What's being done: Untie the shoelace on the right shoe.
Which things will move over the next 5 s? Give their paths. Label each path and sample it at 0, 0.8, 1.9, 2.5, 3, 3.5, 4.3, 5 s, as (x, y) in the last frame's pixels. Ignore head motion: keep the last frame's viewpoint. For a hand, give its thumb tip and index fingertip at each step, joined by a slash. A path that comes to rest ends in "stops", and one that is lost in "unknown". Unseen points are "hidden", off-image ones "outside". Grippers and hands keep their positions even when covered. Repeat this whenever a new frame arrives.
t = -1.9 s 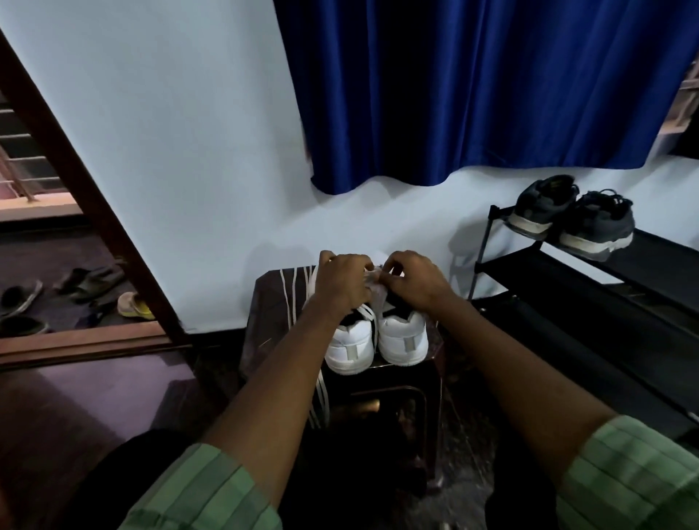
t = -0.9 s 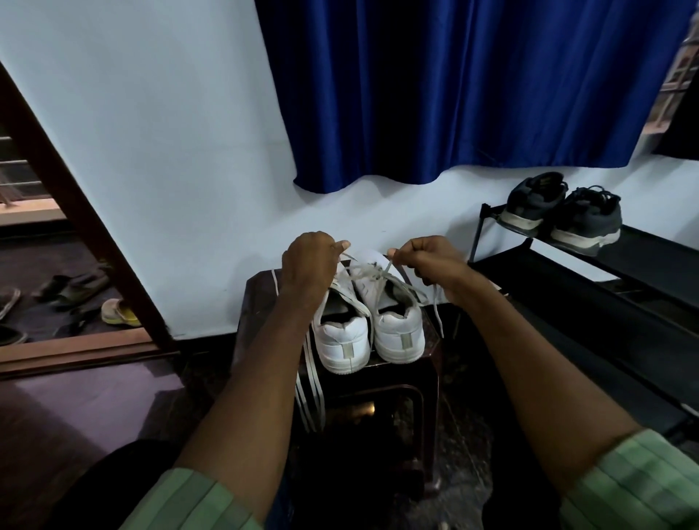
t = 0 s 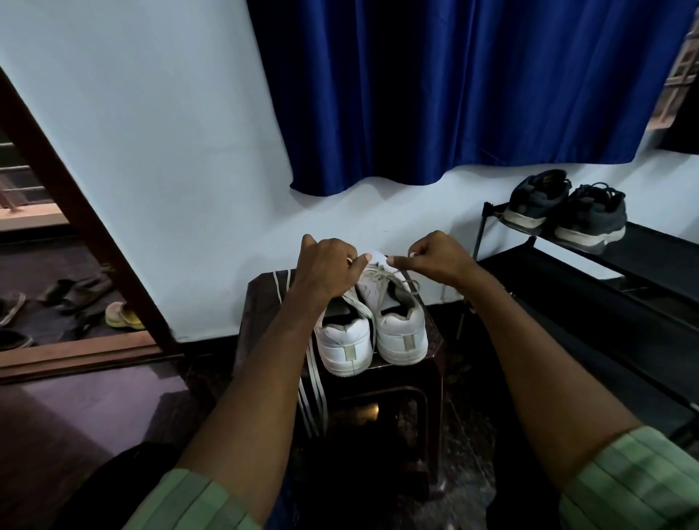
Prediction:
white shoelace: (381, 272) (382, 270) (387, 279) (386, 278) (393, 261) (386, 252) (385, 265) (380, 268)
left hand: (367, 248)/(352, 267) (375, 252)/(354, 273) (372, 293)/(380, 280) (387, 282)/(380, 280) (380, 271)/(370, 269) (356, 223)/(358, 235) (342, 223)/(355, 227) (364, 244)/(354, 244)
right hand: (388, 259)/(424, 273) (387, 256)/(426, 264) (414, 288)/(397, 283) (389, 288)/(396, 282) (392, 239)/(396, 252) (407, 239)/(401, 237) (425, 228)/(423, 228) (399, 264)/(409, 274)

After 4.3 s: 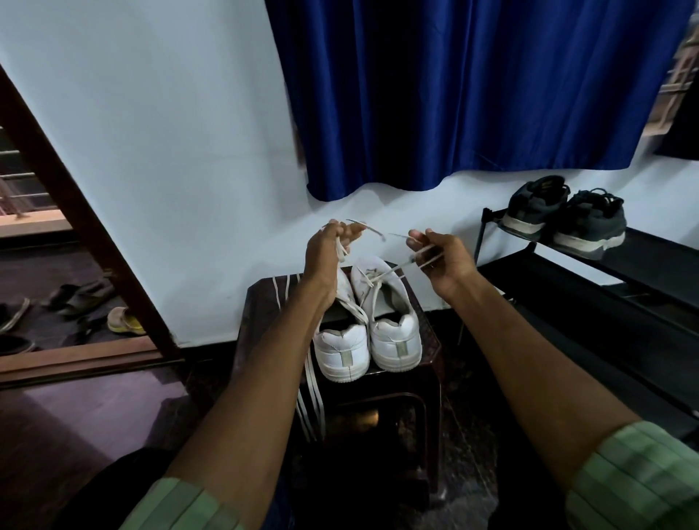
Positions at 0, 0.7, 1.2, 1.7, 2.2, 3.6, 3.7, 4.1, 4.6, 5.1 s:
white shoelace: (382, 271) (377, 274) (377, 275) (387, 280) (391, 284) (388, 280) (388, 279) (385, 277) (388, 279) (378, 276)
left hand: (340, 229)/(352, 234) (362, 250)/(352, 251) (365, 257)/(354, 256) (373, 293)/(382, 277) (388, 288)/(386, 283) (392, 279)/(381, 273) (387, 274)/(382, 279) (386, 257)/(372, 256) (388, 276)/(384, 273) (369, 241)/(357, 243)
right hand: (422, 234)/(420, 234) (396, 270)/(406, 280) (392, 265)/(401, 264) (397, 277)/(396, 288) (401, 287)/(395, 287) (398, 285)/(396, 288) (397, 285)/(396, 289) (399, 283)/(396, 287) (401, 284)/(396, 286) (401, 283)/(393, 281)

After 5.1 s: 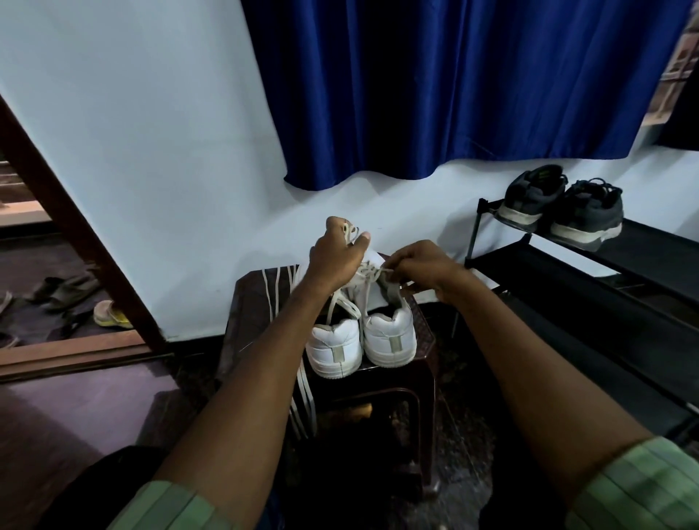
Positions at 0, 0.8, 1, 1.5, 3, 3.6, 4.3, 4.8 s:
left hand: (362, 232)/(349, 234) (358, 273)/(351, 273) (360, 275)/(354, 276) (351, 278)/(347, 279) (357, 277)/(351, 275) (358, 287)/(356, 273) (380, 282)/(375, 270) (362, 279)/(366, 272)
right hand: (395, 275)/(387, 273) (364, 264)/(379, 279) (364, 256)/(368, 267) (376, 282)/(374, 282) (379, 271)/(377, 268) (370, 266)/(393, 258) (381, 284)/(387, 268) (392, 269)/(388, 256)

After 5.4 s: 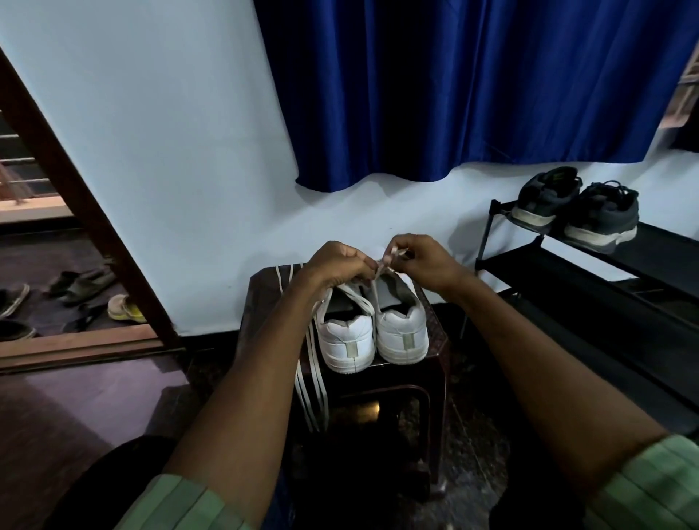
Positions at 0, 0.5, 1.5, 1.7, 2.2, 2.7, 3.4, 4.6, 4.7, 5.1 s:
left hand: (369, 279)/(376, 271) (369, 278)/(376, 270) (382, 271)/(375, 272) (375, 273)/(379, 257) (373, 272)/(377, 269) (370, 274)/(370, 264) (365, 273)/(367, 267) (364, 273)/(367, 266) (364, 273)/(366, 265) (378, 272)/(384, 265)
right hand: (385, 261)/(390, 264) (387, 279)/(383, 272) (407, 264)/(426, 247) (393, 261)/(405, 256) (389, 271)/(383, 266) (393, 278)/(378, 269) (380, 264)/(391, 265) (383, 263)/(382, 264) (400, 234)/(397, 235) (401, 257)/(407, 245)

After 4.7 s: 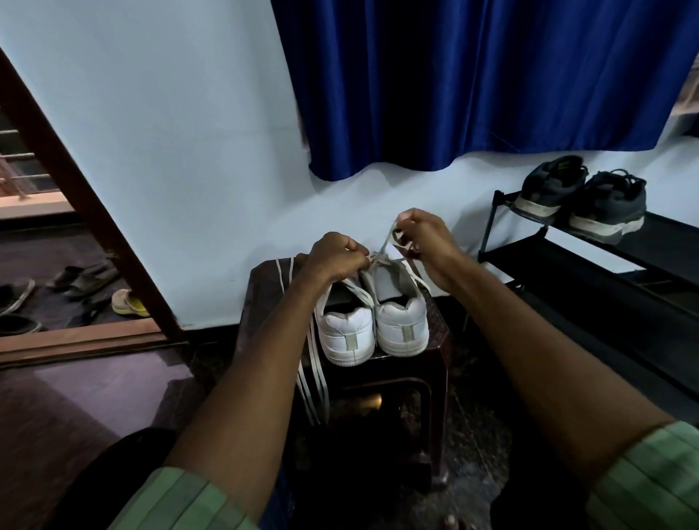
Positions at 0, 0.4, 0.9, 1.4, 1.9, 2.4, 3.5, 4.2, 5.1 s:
left hand: (364, 265)/(366, 258) (378, 264)/(385, 257) (371, 256)/(382, 256) (385, 266)/(385, 257) (391, 254)/(376, 271) (376, 214)/(378, 239) (390, 263)/(384, 255) (383, 263)/(388, 257) (380, 263)/(377, 240)
right hand: (400, 225)/(397, 226) (401, 248)/(408, 237) (390, 259)/(388, 260) (392, 245)/(409, 249) (399, 262)/(402, 270) (403, 262)/(398, 266) (405, 262)/(401, 266) (403, 260)/(404, 267) (390, 260)/(391, 265)

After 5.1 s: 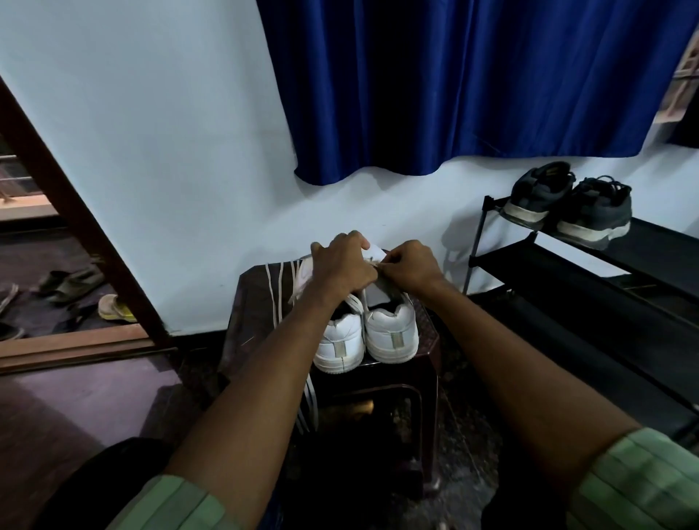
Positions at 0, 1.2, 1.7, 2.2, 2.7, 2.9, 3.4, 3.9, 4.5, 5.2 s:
white shoelace: (377, 263) (382, 260) (382, 256) (381, 259) (376, 258) (377, 258) (377, 247) (369, 266) (369, 261) (364, 260)
left hand: (370, 268)/(366, 245) (379, 250)/(372, 265) (382, 230)/(379, 253) (376, 254)/(368, 258) (369, 216)/(360, 231) (379, 259)/(366, 244) (352, 199)/(367, 216) (359, 248)/(341, 219) (355, 263)/(358, 260) (354, 266)/(360, 258)
right hand: (380, 265)/(382, 270) (389, 270)/(386, 273) (389, 266)/(386, 271) (386, 265)/(386, 273) (389, 267)/(389, 275) (386, 266)/(386, 273) (389, 267)/(387, 273) (380, 275)/(371, 267) (372, 263)/(380, 268) (373, 259)/(370, 261)

